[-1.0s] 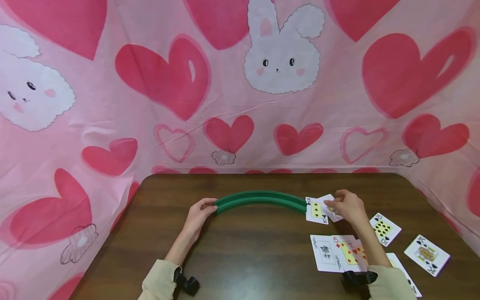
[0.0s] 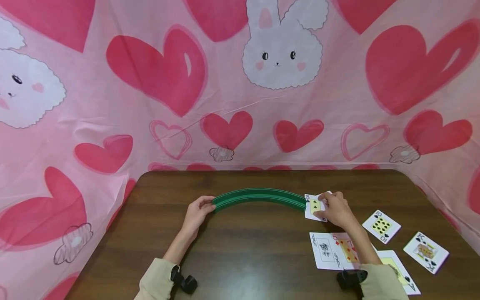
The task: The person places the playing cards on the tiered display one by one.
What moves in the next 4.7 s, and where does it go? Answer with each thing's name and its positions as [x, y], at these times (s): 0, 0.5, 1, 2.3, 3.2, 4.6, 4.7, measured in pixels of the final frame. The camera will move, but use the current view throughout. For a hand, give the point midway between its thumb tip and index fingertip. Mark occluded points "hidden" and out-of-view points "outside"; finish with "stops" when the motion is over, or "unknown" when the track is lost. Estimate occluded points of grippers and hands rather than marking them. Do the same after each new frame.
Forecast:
three of clubs playing card: [316, 208] [315, 208] [319, 209] [319, 215] [320, 204] [319, 176] [316, 175]
right hand: [319, 208] [319, 209] [321, 208] [323, 213] [329, 197] [330, 164] [328, 163]

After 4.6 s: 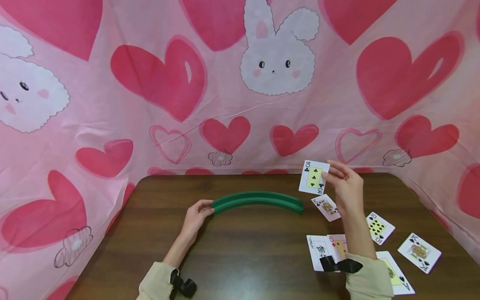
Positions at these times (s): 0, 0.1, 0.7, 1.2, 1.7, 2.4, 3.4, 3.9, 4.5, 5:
three of clubs playing card: [314, 178] [311, 177] [297, 174] [284, 172] [269, 174] [253, 177] [238, 179] [233, 182] [226, 188] [222, 192]
right hand: [325, 167] [323, 166] [312, 166] [299, 166] [283, 166] [266, 169] [249, 171] [243, 175] [236, 182] [231, 186]

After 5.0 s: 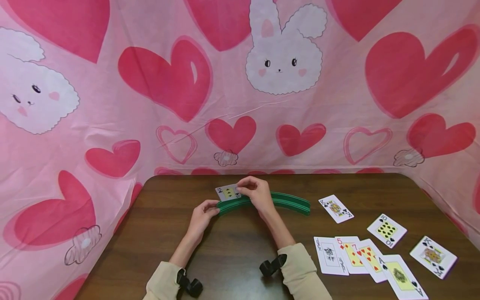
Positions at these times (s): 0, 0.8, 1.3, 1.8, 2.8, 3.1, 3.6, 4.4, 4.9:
right hand: [237, 186] [234, 189] [234, 189] [236, 190] [285, 174] [303, 171] [319, 179] [340, 199] [339, 206]

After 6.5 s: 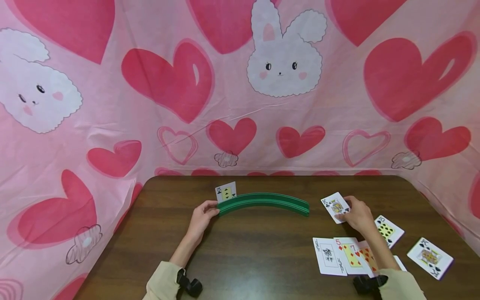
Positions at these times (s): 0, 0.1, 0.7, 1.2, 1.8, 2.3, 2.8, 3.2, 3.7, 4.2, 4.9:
king of clubs playing card: [337, 208] [336, 207] [337, 208] [337, 210] [334, 202] [331, 190] [328, 183] [327, 182] [327, 183] [318, 182] [305, 175]
right hand: [344, 210] [344, 210] [347, 206] [348, 204] [345, 203] [343, 189] [337, 179] [335, 177] [336, 175] [328, 171] [317, 165]

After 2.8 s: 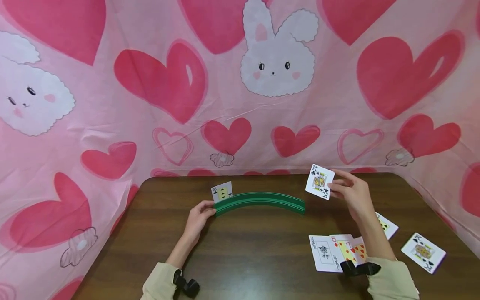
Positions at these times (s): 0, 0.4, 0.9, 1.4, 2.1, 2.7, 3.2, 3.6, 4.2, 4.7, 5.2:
king of clubs playing card: [319, 182] [319, 180] [318, 181] [309, 180] [295, 174] [283, 175] [273, 178] [267, 181] [261, 184] [253, 189] [247, 195]
right hand: [331, 177] [330, 176] [330, 173] [322, 170] [311, 164] [299, 165] [287, 170] [281, 172] [273, 176] [265, 181] [256, 187]

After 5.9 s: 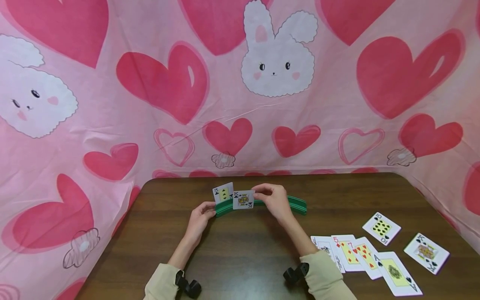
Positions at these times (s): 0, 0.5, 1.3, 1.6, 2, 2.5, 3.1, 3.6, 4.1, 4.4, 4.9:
king of clubs playing card: [243, 199] [239, 202] [231, 201] [231, 201] [229, 202] stops
right hand: [252, 193] [248, 196] [239, 194] [238, 195] [237, 196] [237, 197] [237, 197] [237, 196] [237, 197] [236, 198] [247, 190]

